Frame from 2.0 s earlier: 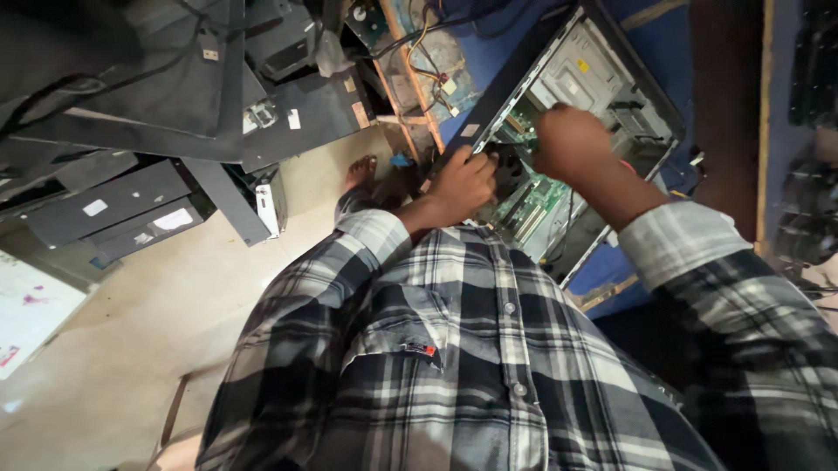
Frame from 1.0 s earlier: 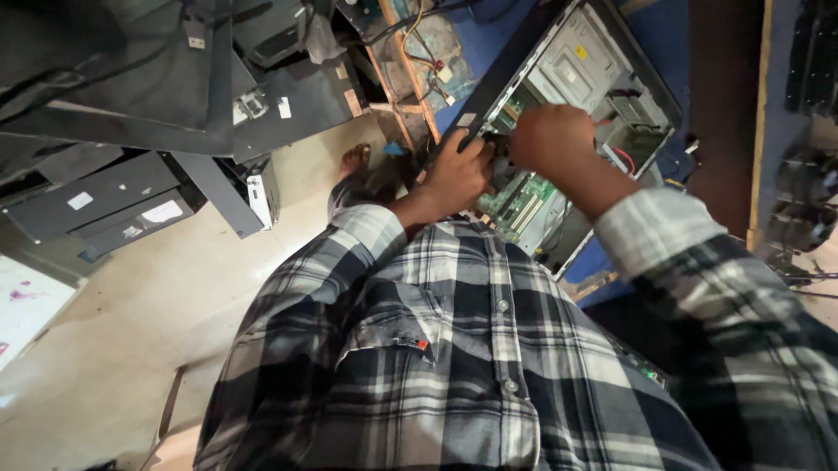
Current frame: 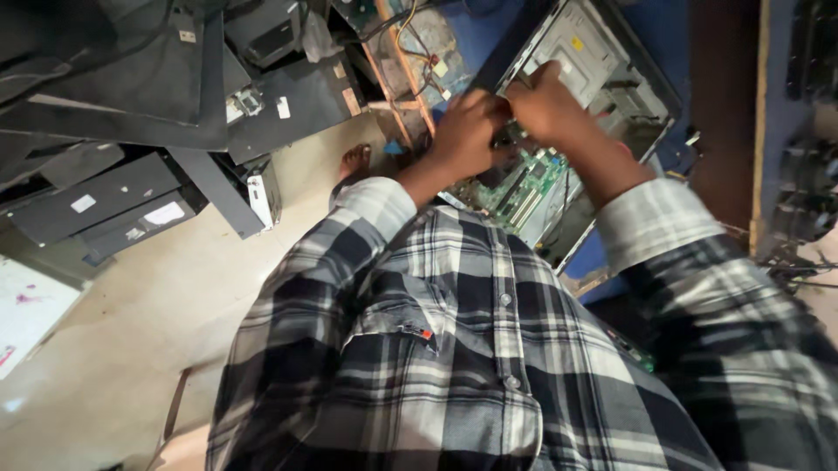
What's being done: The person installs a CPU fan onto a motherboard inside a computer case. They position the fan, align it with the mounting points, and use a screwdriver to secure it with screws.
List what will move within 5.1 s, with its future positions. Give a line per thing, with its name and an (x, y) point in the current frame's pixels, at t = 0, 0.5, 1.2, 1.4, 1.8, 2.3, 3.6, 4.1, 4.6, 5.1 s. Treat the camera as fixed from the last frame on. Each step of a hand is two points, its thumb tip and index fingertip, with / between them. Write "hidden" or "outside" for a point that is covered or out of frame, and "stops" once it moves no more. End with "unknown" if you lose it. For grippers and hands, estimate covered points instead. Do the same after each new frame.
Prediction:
green-handled screwdriver: (513, 110) (534, 124) (525, 124) (528, 125) (526, 127) (525, 127) (526, 131) (505, 124) (507, 134) (508, 139)
left hand: (513, 151)/(511, 122) (517, 136)/(520, 128) (518, 140)/(534, 124) (530, 141)/(536, 119) (519, 140)/(539, 127) (517, 137)/(542, 124) (516, 141)/(528, 131) (509, 132)/(520, 118) (508, 140)/(514, 130) (509, 141)/(516, 128)
right hand: (511, 84)/(539, 81) (557, 144)/(546, 128) (531, 132)/(557, 125) (539, 112)/(569, 137) (533, 126)/(559, 128) (532, 126)/(558, 132) (523, 117)/(551, 129) (503, 129)/(521, 124) (516, 156)/(517, 138) (507, 154)/(524, 139)

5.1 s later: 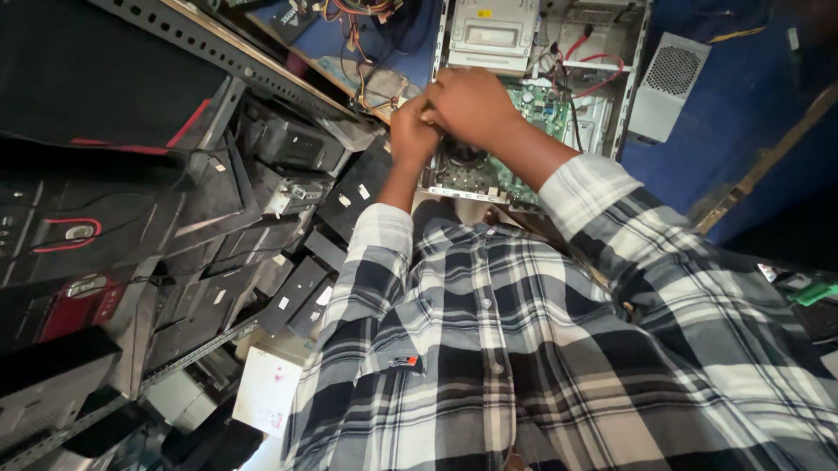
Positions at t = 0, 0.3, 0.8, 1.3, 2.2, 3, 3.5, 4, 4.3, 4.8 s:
green-handled screwdriver: (431, 109) (422, 104) (432, 97) (431, 96) (422, 99) (427, 135) (429, 143) (421, 140) stops
left hand: (441, 110)/(440, 96) (444, 102)/(442, 75) (439, 105)/(443, 94) (441, 107)/(437, 102) (419, 112)/(428, 96) (426, 156)/(424, 144) (425, 157)/(435, 140) (426, 158)/(434, 135) (422, 161)/(429, 141) (413, 153)/(424, 135)
right hand: (429, 120)/(440, 100) (437, 108)/(432, 102) (420, 105)/(442, 90) (416, 86)/(450, 83) (408, 109)/(420, 87) (410, 148)/(423, 127) (412, 158)/(428, 138) (415, 153)/(420, 134) (402, 157)/(427, 136) (419, 137)/(447, 148)

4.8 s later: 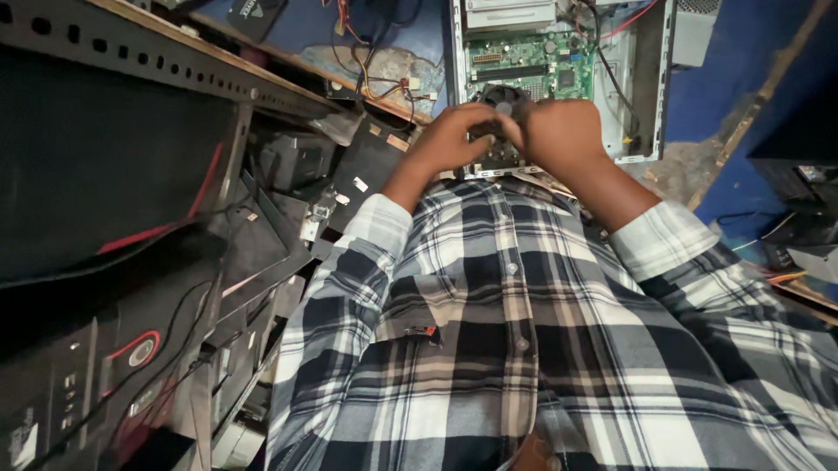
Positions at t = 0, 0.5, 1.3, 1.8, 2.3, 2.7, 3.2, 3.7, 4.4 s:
left hand: (492, 140)/(500, 117) (483, 140)/(492, 123) (428, 129)/(434, 121) (441, 125)/(446, 117) (440, 127)/(444, 119) (490, 141)/(491, 118) (484, 138)/(494, 128) (492, 145)/(498, 128) (499, 153)/(501, 128)
right hand: (501, 122)/(529, 125) (496, 149)/(486, 132) (505, 152)/(508, 131) (511, 141)/(524, 114) (497, 139)/(527, 122) (488, 119)/(521, 129) (494, 131)/(503, 116) (494, 157)/(488, 147) (504, 152)/(502, 141)

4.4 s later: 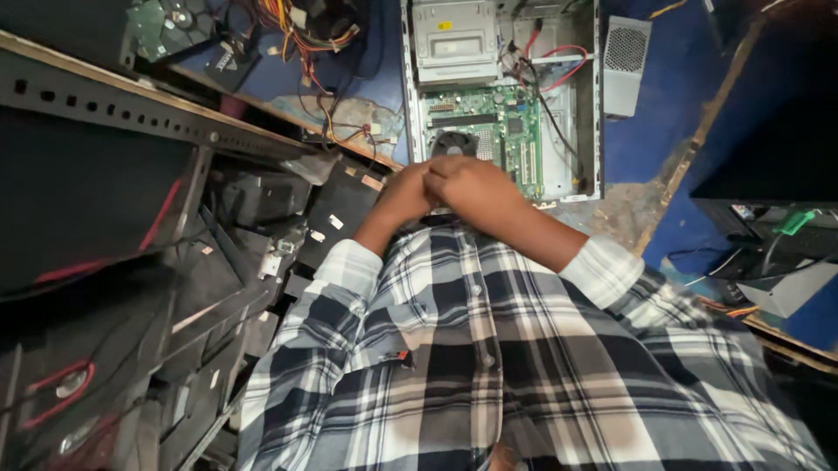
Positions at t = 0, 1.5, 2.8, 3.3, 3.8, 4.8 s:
green-handled screwdriver: (431, 181) (452, 165) (447, 174) (447, 175) (449, 178) (459, 173)
left hand: (443, 194)/(444, 171) (458, 169)/(453, 149) (458, 171)/(454, 158) (456, 175)/(453, 172) (463, 179)/(460, 147) (458, 181)/(456, 175)
right hand: (436, 193)/(435, 183) (450, 182)/(475, 164) (450, 177)/(470, 169) (450, 174)/(469, 174) (465, 180)/(465, 164) (463, 188)/(478, 169)

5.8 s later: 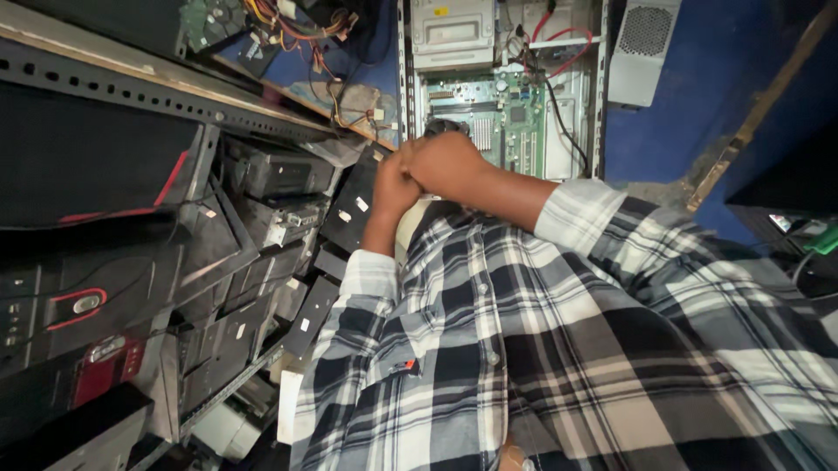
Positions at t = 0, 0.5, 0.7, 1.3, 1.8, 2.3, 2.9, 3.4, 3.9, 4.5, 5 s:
green-handled screwdriver: (410, 165) (399, 156) (393, 154) (387, 158) (385, 152) (440, 64) (455, 63) (442, 83) (439, 93) (440, 104) (438, 103)
left hand: (427, 162)/(424, 148) (406, 167)/(411, 157) (404, 170)/(409, 150) (399, 166)/(397, 158) (395, 162)/(395, 145) (446, 90)/(445, 69) (454, 88)/(447, 79) (448, 108)/(455, 98) (440, 111)/(442, 98) (447, 121)/(451, 115) (447, 118)/(446, 106)
right hand: (415, 167)/(419, 155) (406, 170)/(399, 159) (388, 168)/(405, 150) (386, 173)/(389, 159) (372, 167)/(371, 143) (426, 77)/(431, 45) (448, 69)/(454, 40) (452, 96)/(433, 73) (420, 100)/(450, 87) (419, 99)/(456, 104) (424, 96)/(458, 101)

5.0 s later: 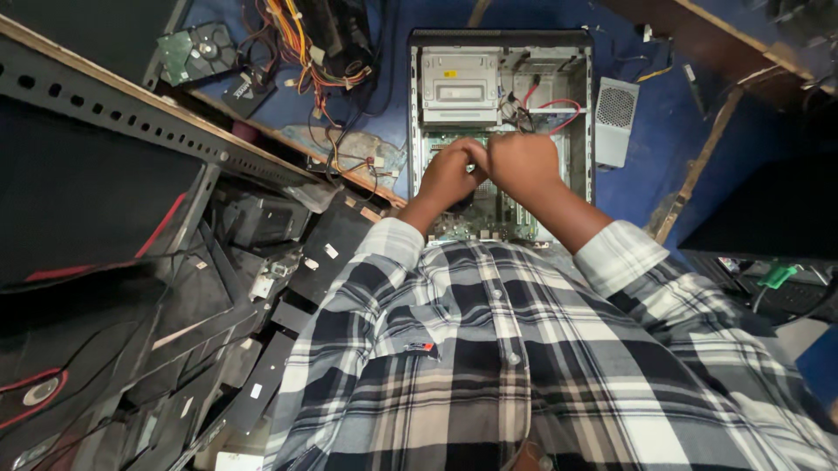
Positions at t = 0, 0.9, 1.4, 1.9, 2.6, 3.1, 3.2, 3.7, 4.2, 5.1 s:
green-handled screwdriver: (481, 158) (482, 162) (483, 158) (488, 155) (469, 146) (481, 158) (478, 158) (493, 160) (505, 155) (496, 165)
left hand: (486, 172)/(486, 161) (484, 169)/(487, 148) (485, 169)/(490, 159) (480, 166)/(484, 145) (479, 163)/(477, 134) (480, 163)/(481, 151) (484, 164)/(477, 129) (500, 176)/(500, 171) (511, 167)/(511, 162) (499, 172)/(499, 159)
right hand: (472, 151)/(502, 157) (489, 166)/(485, 152) (481, 176)/(483, 149) (474, 161)/(501, 153) (478, 166)/(473, 144) (471, 162)/(496, 158) (486, 178)/(478, 158) (491, 165)/(511, 164) (494, 158)/(516, 152) (509, 178)/(506, 158)

